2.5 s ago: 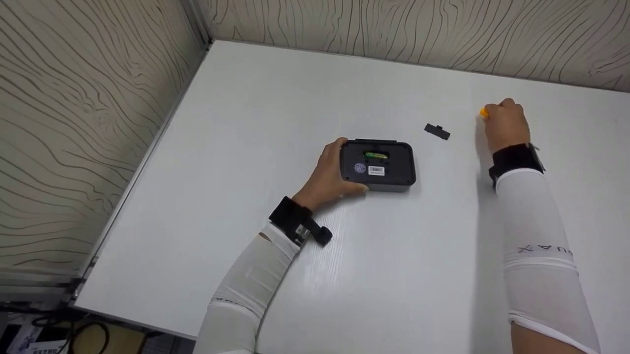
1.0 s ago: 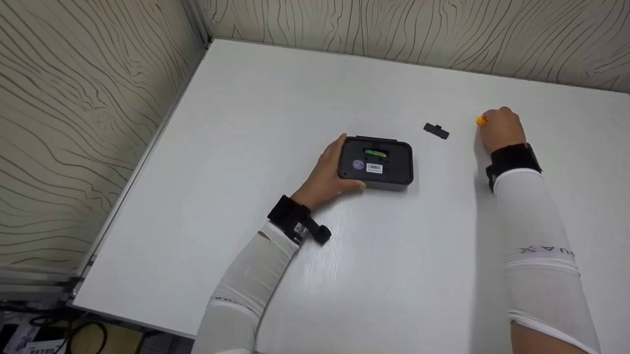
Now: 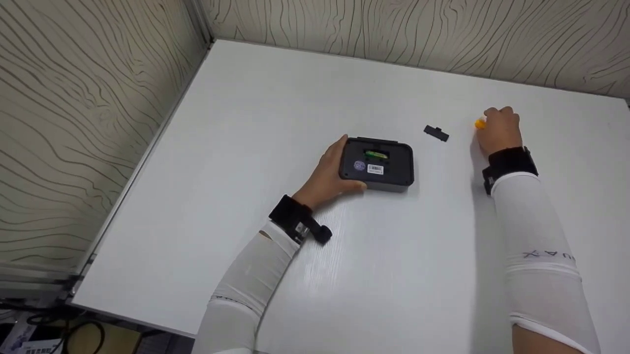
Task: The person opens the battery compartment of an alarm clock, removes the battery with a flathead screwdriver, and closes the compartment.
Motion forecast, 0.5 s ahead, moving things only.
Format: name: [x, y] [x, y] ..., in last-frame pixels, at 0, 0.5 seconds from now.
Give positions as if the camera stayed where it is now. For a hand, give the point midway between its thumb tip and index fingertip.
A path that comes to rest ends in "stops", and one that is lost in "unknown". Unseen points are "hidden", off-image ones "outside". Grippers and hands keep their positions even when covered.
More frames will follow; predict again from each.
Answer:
right hand: [492, 129] [451, 112]

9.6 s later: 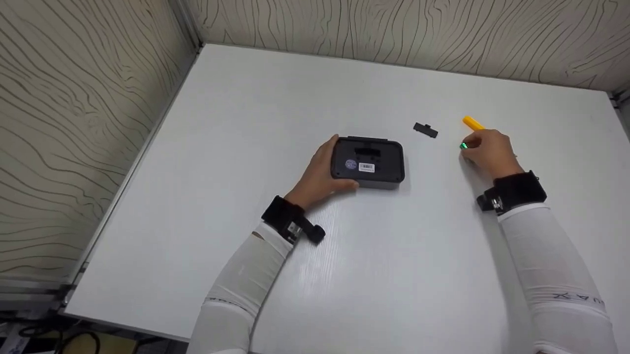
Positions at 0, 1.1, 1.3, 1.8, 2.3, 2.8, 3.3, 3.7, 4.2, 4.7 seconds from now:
right hand: [470, 156] [469, 157] [469, 157] [468, 154] [454, 141] [442, 135] [433, 134] [431, 134] [429, 139] [429, 138]

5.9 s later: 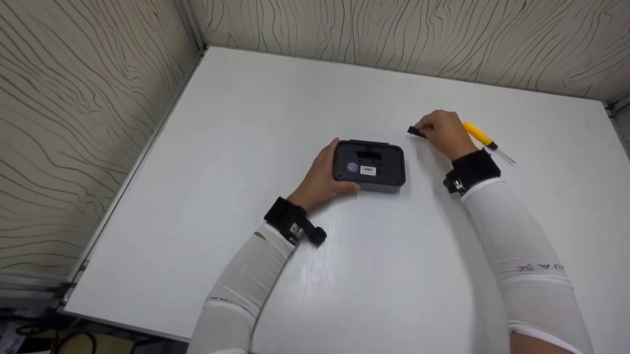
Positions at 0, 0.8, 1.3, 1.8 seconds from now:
black battery compartment cover: [418, 133] [383, 134] [373, 143] [369, 151]
right hand: [427, 138] [389, 138] [378, 147] [376, 154]

